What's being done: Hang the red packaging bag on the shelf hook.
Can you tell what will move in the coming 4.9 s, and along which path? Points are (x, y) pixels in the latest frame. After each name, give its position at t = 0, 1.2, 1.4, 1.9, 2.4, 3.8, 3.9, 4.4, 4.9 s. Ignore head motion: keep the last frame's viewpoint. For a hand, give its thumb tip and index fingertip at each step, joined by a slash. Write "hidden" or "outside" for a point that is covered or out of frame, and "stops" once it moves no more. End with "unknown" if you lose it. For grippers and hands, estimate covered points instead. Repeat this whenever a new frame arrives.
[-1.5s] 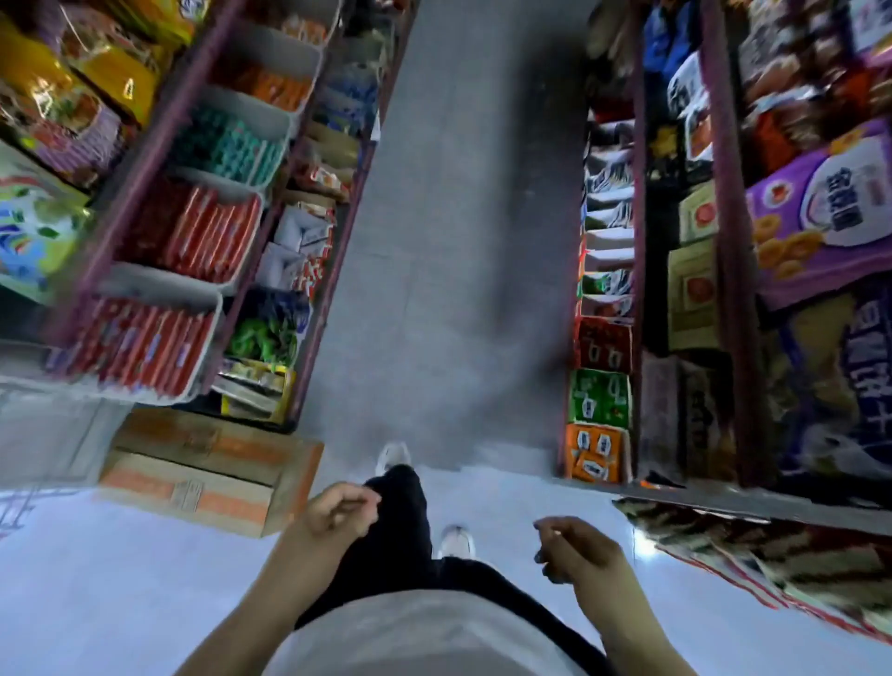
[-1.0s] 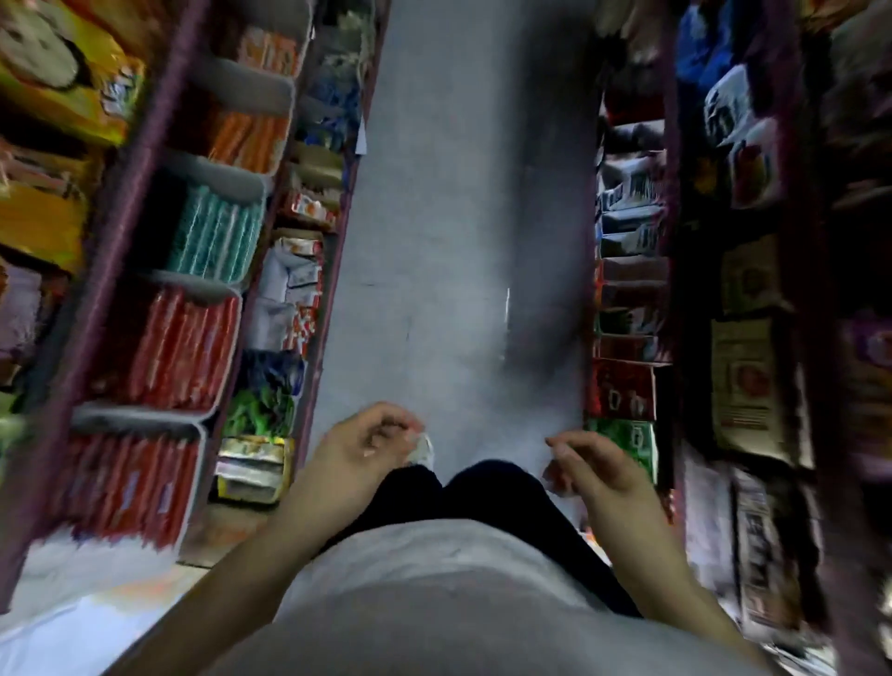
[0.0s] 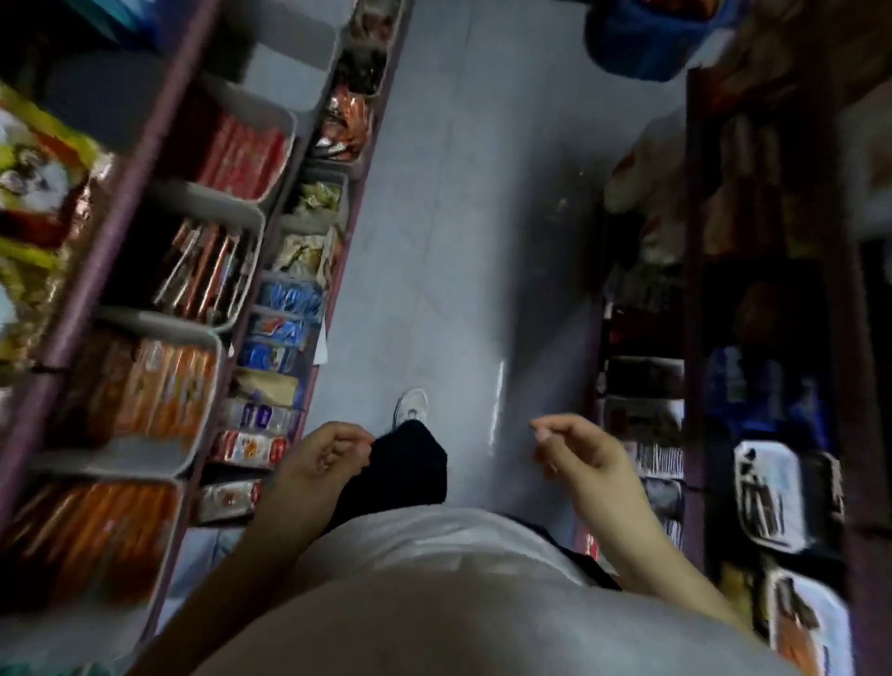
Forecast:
left hand: (366, 444)/(376, 445) outside outside outside outside outside outside outside outside
right hand: (536, 432)/(526, 430) outside outside outside outside outside outside outside outside

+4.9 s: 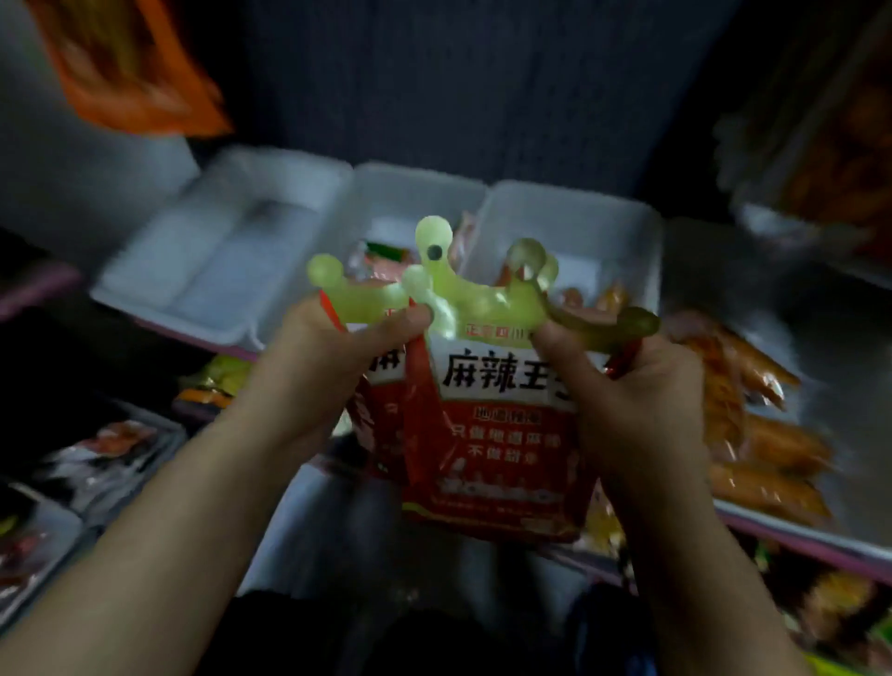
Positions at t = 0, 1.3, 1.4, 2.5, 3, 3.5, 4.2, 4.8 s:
red crown-top snack bag: (382, 383) outside outside outside outside outside stops
red crown-top snack bag: (495, 404) outside outside (350, 27) outside outside outside outside
left hand: (427, 321)/(442, 302) outside outside outside outside outside outside outside
right hand: (541, 329)/(539, 341) outside outside outside outside outside outside outside

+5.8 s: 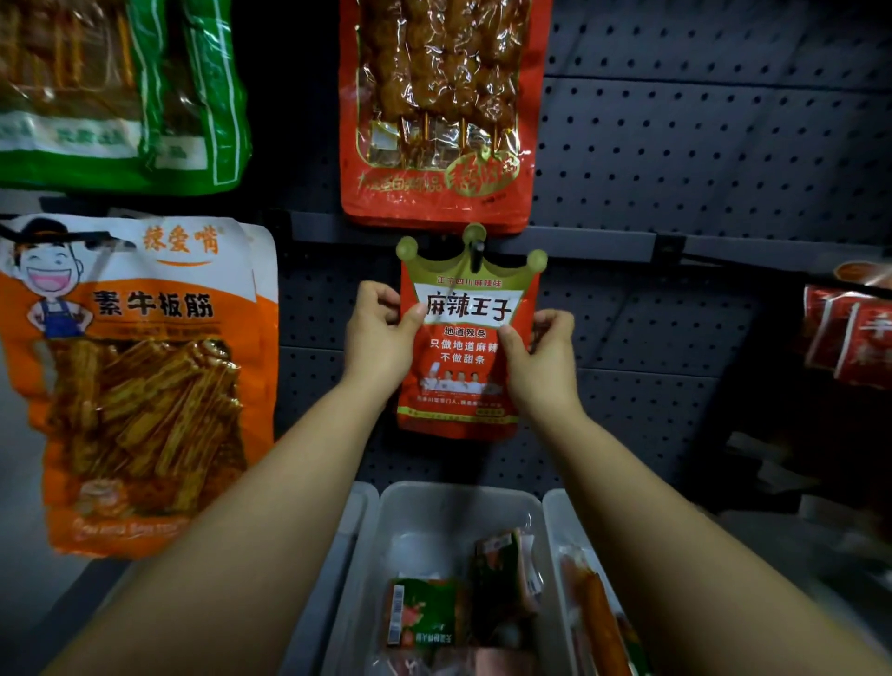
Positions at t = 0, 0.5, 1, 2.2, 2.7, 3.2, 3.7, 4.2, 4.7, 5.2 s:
red crown-top snack bag: (463, 339) (550, 269) stops
red crown-top snack bag: hidden hidden hidden outside outside outside (689, 654) (661, 632) (636, 646) (619, 620)
left hand: (420, 299)/(398, 298) (462, 388)/(449, 362) outside outside outside outside/(716, 627) (464, 369)/(412, 299) (501, 264)/(492, 293) (465, 242)/(463, 243) (483, 279)/(479, 297)
right hand: (507, 320)/(527, 318) (564, 395)/(574, 383) outside outside outside outside (646, 567)/(610, 492) (602, 529)/(608, 456) (590, 531)/(587, 452) (588, 523)/(575, 446)

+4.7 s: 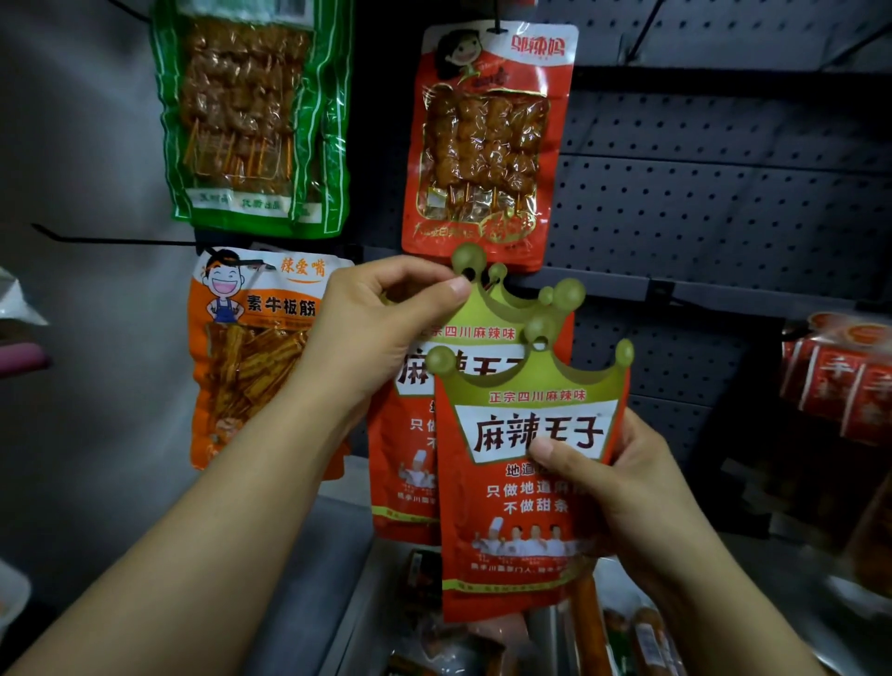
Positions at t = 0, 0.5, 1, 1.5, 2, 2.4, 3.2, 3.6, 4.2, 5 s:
red crown-top snack bag: (425, 404) (438, 415) (459, 377) (474, 349) (498, 328) (498, 328) (498, 328) (498, 328) hidden hidden
red crown-top snack bag: (523, 481) (529, 489) (529, 450) (531, 432) (517, 435) (491, 435) (480, 414) (480, 403) (479, 363) (481, 361)
left hand: (468, 281)/(465, 282) (484, 303)/(478, 314) (449, 343)/(450, 340) (463, 321)/(460, 321) (444, 310)/(443, 305) (470, 341)/(467, 337) (474, 278)/(483, 287) (473, 292)/(464, 281) (449, 338)/(443, 339) (458, 380)/(443, 361)
right hand: (529, 455)/(538, 415) (534, 458)/(540, 419) (542, 419)/(543, 408) (549, 409)/(548, 400) (536, 409)/(532, 395) (513, 398)/(503, 381) (513, 360)/(497, 352) (506, 364)/(500, 359) (517, 345)/(530, 359) (495, 403)/(514, 388)

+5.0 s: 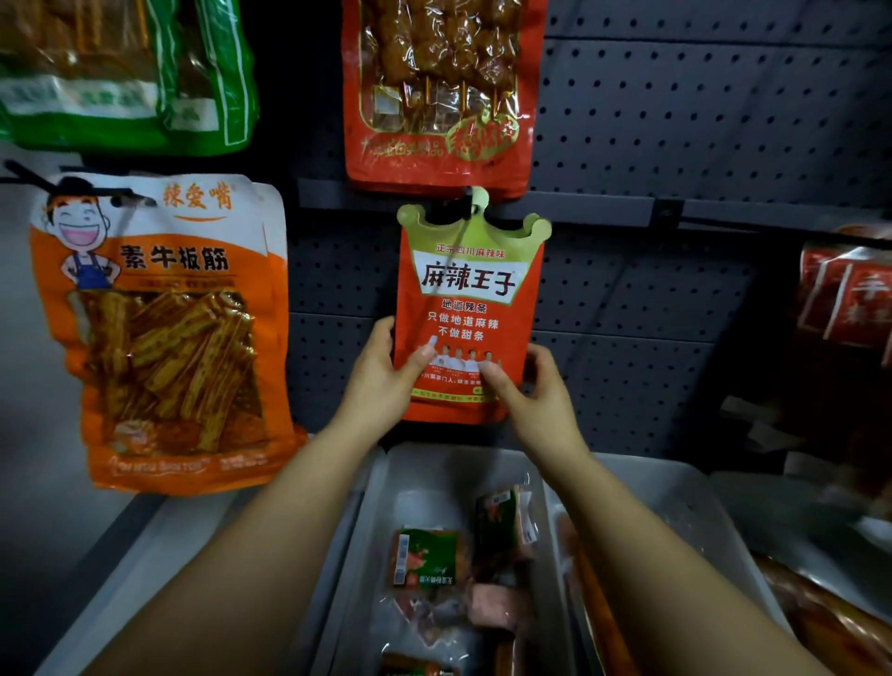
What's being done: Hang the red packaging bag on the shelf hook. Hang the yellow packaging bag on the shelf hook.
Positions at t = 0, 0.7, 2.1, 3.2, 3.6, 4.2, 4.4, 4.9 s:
red crown-top snack bag: (464, 314) (543, 225) stops
yellow snack bag: hidden hidden outside outside outside (844, 614) (771, 597) (757, 625)
left hand: (435, 339)/(414, 317) (623, 519)/(623, 485) outside outside (862, 654)/(823, 602) (523, 368)/(496, 345) (501, 358)/(476, 335) (462, 201)/(476, 190)
right hand: (482, 363)/(503, 343) (701, 546)/(711, 521) outside outside outside (750, 360)/(678, 377) (626, 361)/(592, 369) (550, 356)/(562, 380)

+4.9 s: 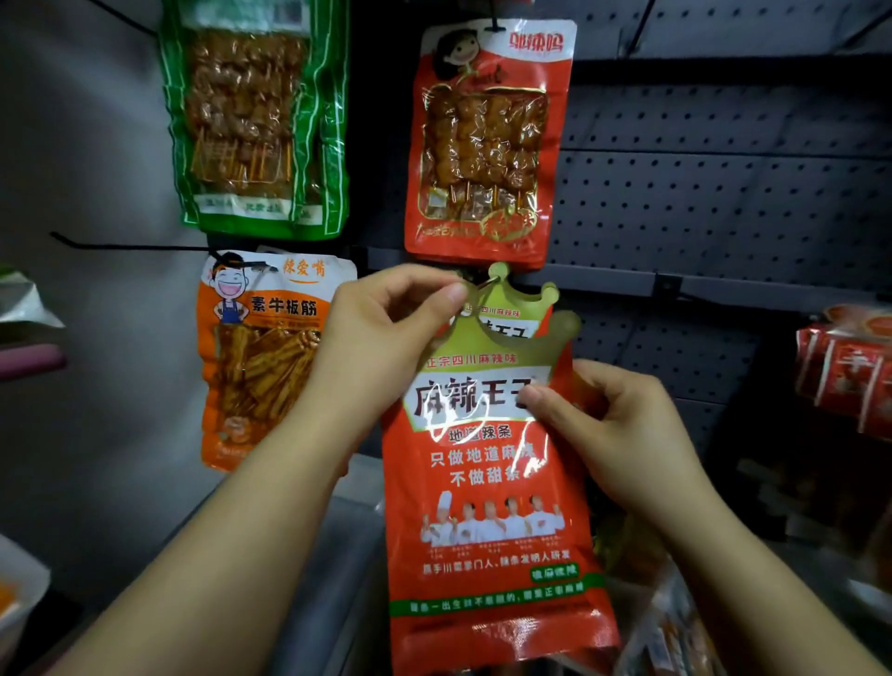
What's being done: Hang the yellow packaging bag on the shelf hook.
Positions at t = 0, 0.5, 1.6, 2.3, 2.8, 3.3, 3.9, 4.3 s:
yellow snack bag: (634, 578) (629, 559) (575, 494) (607, 551) (619, 516) (818, 548) (773, 502) (730, 474)
left hand: (466, 286)/(472, 281) (470, 259)/(477, 266) (472, 314)/(445, 290) (474, 310)/(454, 301) (463, 351)/(455, 340) (730, 387)/(707, 374) (758, 310)/(741, 270) (676, 372)/(647, 325)
right hand: (522, 390)/(530, 407) (526, 368)/(527, 366) (553, 380)/(564, 392) (564, 455)/(575, 457) (626, 409)/(631, 415) outside/(854, 419) (860, 336)/(851, 373) (808, 338)/(809, 378)

